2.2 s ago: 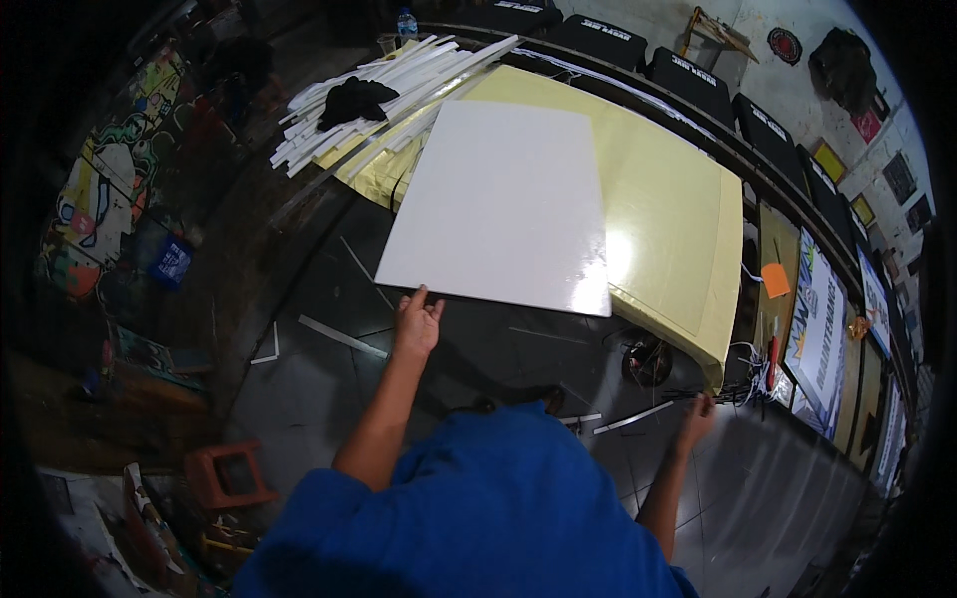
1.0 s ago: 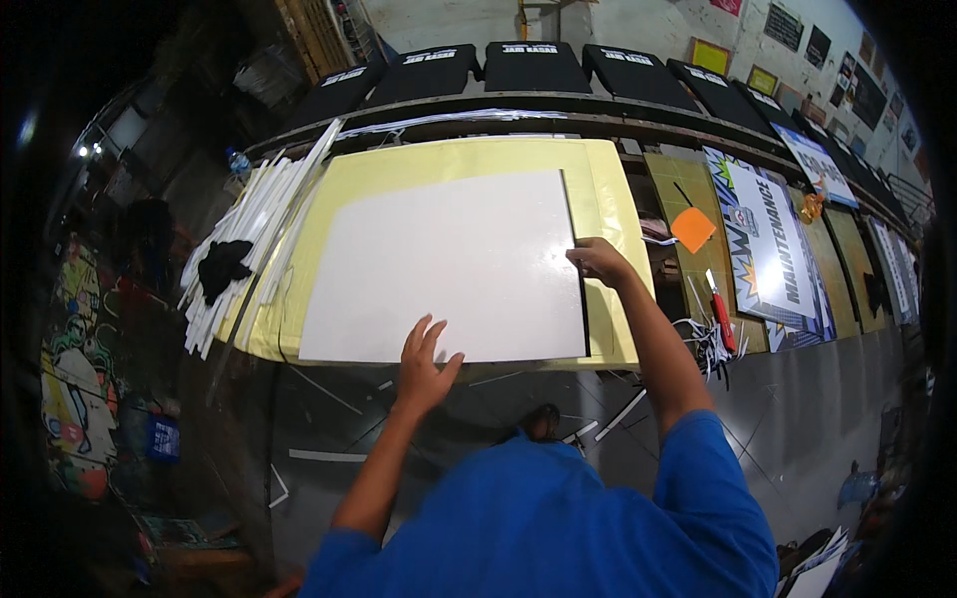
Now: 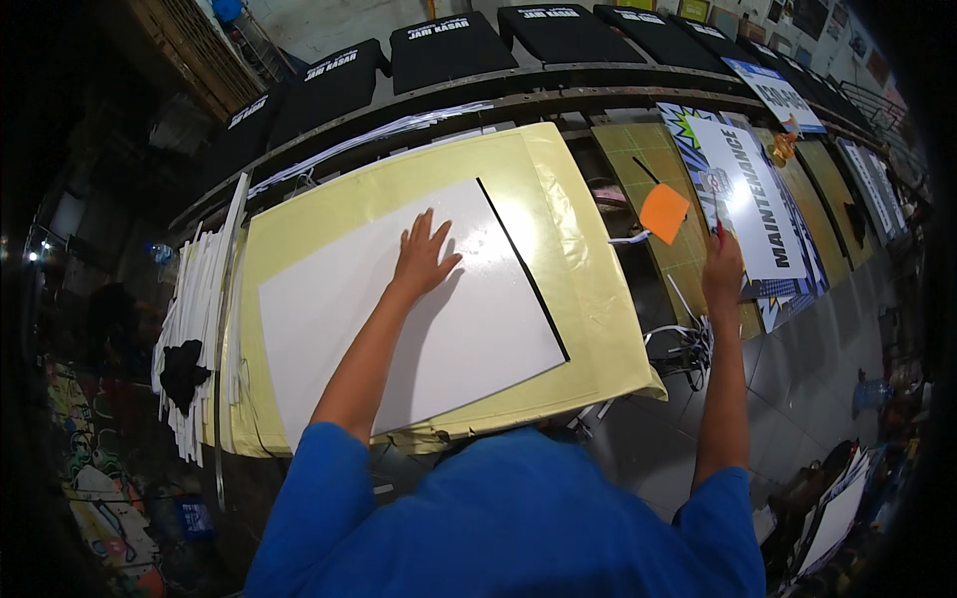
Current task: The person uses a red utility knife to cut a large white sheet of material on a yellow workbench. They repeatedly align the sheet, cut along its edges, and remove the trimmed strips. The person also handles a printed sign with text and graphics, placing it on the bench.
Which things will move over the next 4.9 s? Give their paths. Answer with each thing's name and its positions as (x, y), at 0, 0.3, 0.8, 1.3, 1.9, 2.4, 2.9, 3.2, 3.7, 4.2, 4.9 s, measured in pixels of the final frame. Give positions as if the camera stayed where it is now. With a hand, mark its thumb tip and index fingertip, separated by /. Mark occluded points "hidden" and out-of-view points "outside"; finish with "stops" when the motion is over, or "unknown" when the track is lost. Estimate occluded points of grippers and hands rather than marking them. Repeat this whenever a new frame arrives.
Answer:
red utility knife: (719, 232) (524, 196) (486, 194) (482, 193) (585, 398) (519, 232) (482, 190) (499, 216) (600, 418) (698, 300) (706, 305)
left hand: (453, 259)/(442, 225) (482, 226)/(467, 194) (480, 231)/(467, 198) (477, 231)/(464, 197) (478, 224)/(463, 192) (479, 226)/(462, 192) (479, 231)/(458, 195) (480, 229)/(459, 194) (476, 223)/(457, 191) (477, 250)/(464, 220) (485, 325)/(466, 287)
right hand: (707, 237)/(708, 232) (531, 201)/(535, 207) (488, 207)/(497, 210) (485, 212)/(492, 213) (582, 407)/(591, 412) (521, 248)/(531, 255) (484, 212)/(491, 210) (498, 234)/(507, 234) (600, 428)/(608, 430) (697, 315)/(706, 301) (479, 210)/(489, 182)

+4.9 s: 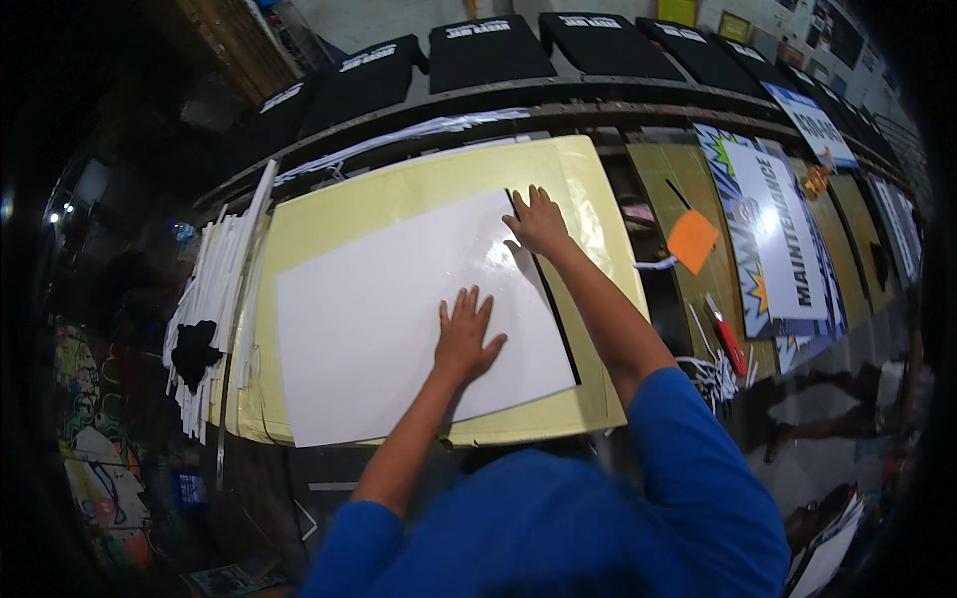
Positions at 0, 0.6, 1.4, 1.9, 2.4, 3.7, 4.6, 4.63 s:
white-backed 30th Anniversary sign board: (422, 317) (422, 317) (422, 317) (422, 317) (417, 312) (605, 211) (767, 233) (768, 231)
thin black edge strip: (546, 287) (554, 279) (649, 504) (705, 403) (675, 408) hidden hidden hidden
left hand: (502, 337)/(486, 298) (508, 336)/(492, 297) (503, 336)/(493, 297) (396, 372)/(385, 340) (326, 384)/(298, 369) (458, 263)/(538, 251) (551, 341)/(584, 335) (546, 366)/(577, 358)
right hand: (507, 220)/(520, 193) (602, 206)/(598, 208) (698, 482)/(702, 483) (718, 399)/(714, 398) (548, 349)/(586, 332) (770, 339)/(770, 325) (799, 333)/(794, 322) (798, 328)/(793, 318)

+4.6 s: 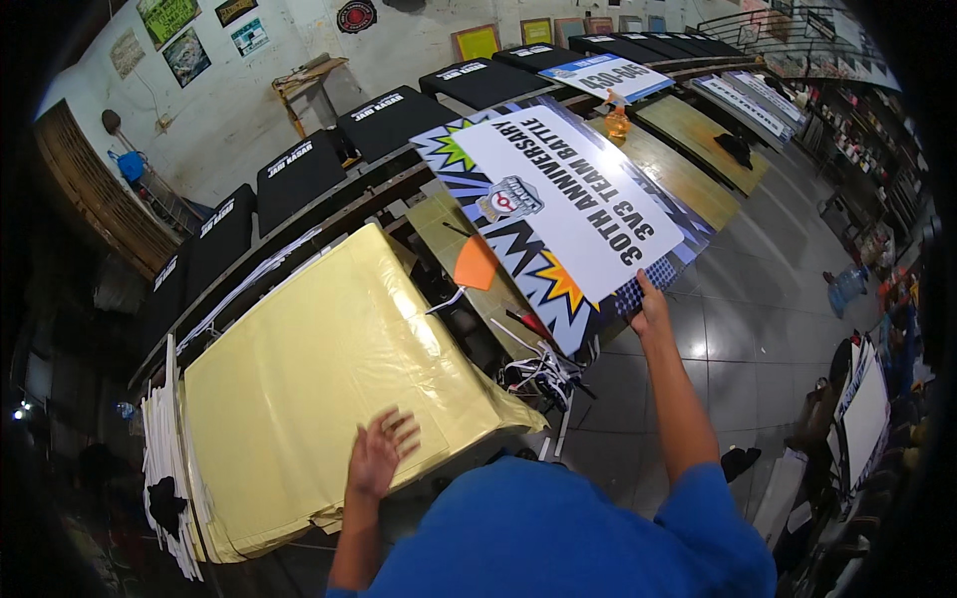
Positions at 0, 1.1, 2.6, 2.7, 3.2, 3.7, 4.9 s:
white-backed 30th Anniversary sign board: (561, 206) (583, 203) stops
white board with black edges: (864, 414) (864, 414) (864, 414) (864, 414) (867, 418) (879, 402) outside
left hand: (358, 420)/(396, 406) (433, 484)/(446, 496) (736, 371)/(727, 374) (718, 381)/(708, 384) (723, 458)/(709, 463) (738, 460)/(724, 459) outside
right hand: (637, 270)/(630, 264) (557, 589)/(561, 591) (825, 469)/(814, 467) (833, 458)/(821, 458) (835, 448)/(827, 450) (863, 425)/(859, 423) (658, 544)/(638, 542)

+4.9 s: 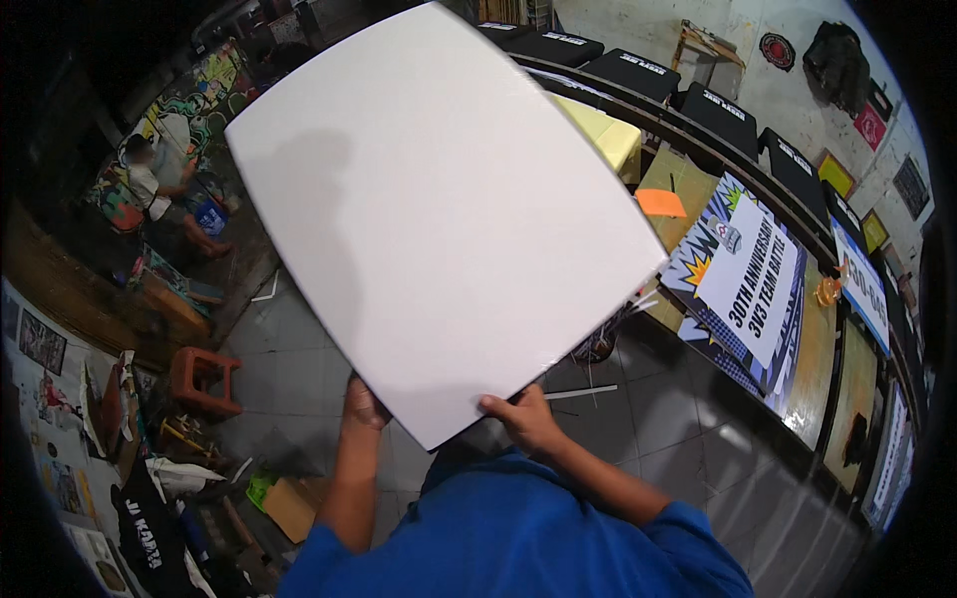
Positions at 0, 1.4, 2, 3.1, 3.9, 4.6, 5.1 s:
white board with black edges: (434, 217) (457, 122) (418, 87) stops
red utility knife: hidden (665, 294) (517, 203) (482, 212) (514, 223) (481, 215) (518, 225)
left hand: (367, 357)/(390, 345) (384, 145)/(385, 148) (465, 149)/(465, 130) unknown
right hand: (481, 395)/(478, 382) (650, 276)/(661, 268) (491, 165)/(501, 177) (463, 174)/(477, 186) (489, 183)/(504, 196) (464, 177)/(478, 191) (491, 186)/(506, 199)

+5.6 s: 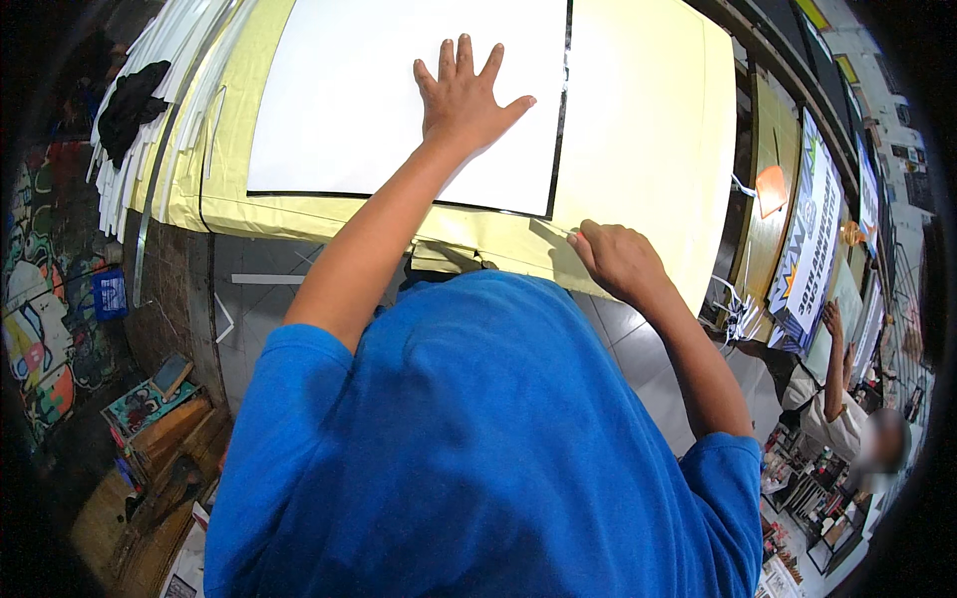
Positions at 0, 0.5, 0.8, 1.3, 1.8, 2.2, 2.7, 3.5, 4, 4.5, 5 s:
white board with black edges: (414, 87) (414, 87) (422, 43) (432, 39) (494, 63) (519, 84) (544, 88) (364, 126) (381, 129) stops
red utility knife: (574, 236) (606, 249) (633, 283) (604, 269) (599, 269) (612, 264) (644, 250) (662, 273) (667, 266) (581, 61) (535, 20)
right hand: (573, 237)/(591, 245) (606, 246)/(617, 265) (645, 254)/(615, 267) (614, 237)/(589, 229) (620, 225)/(598, 222) (643, 222)/(624, 220) (667, 213)/(662, 208) (695, 249)/(670, 232) (679, 253)/(667, 240) (584, 73)/(580, 64) (546, 34)/(545, 32)

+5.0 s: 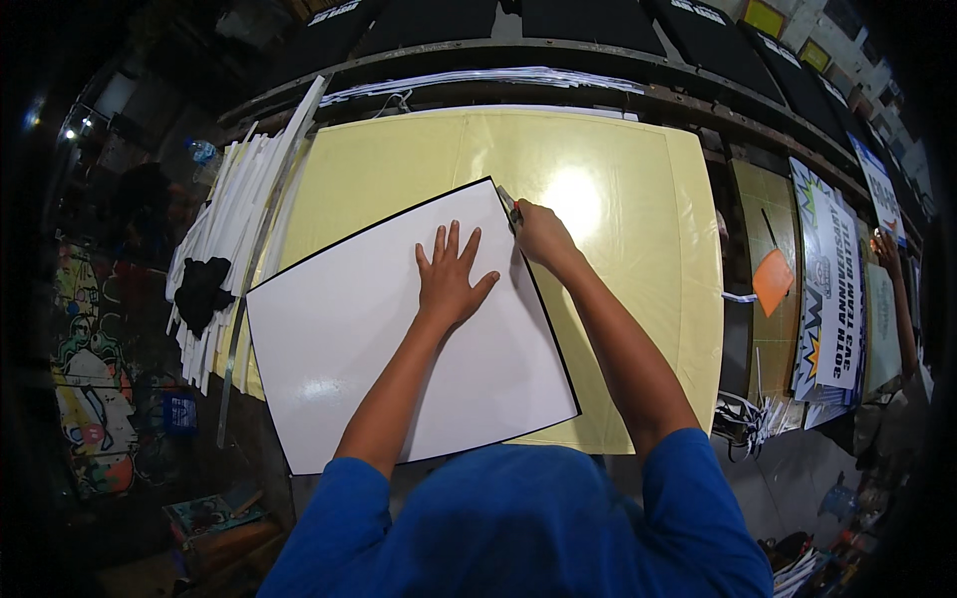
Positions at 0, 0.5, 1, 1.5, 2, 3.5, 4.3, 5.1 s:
red utility knife: (513, 211) (516, 216) (515, 220) (511, 220) (538, 284) (520, 231) (546, 307) (591, 441)
right hand: (525, 223)/(525, 218) (524, 229)/(529, 225) (522, 237)/(526, 231) (513, 249)/(523, 226) (549, 317)/(554, 286) (519, 254)/(531, 239) (557, 336)/(560, 307) (600, 468)/(602, 429)

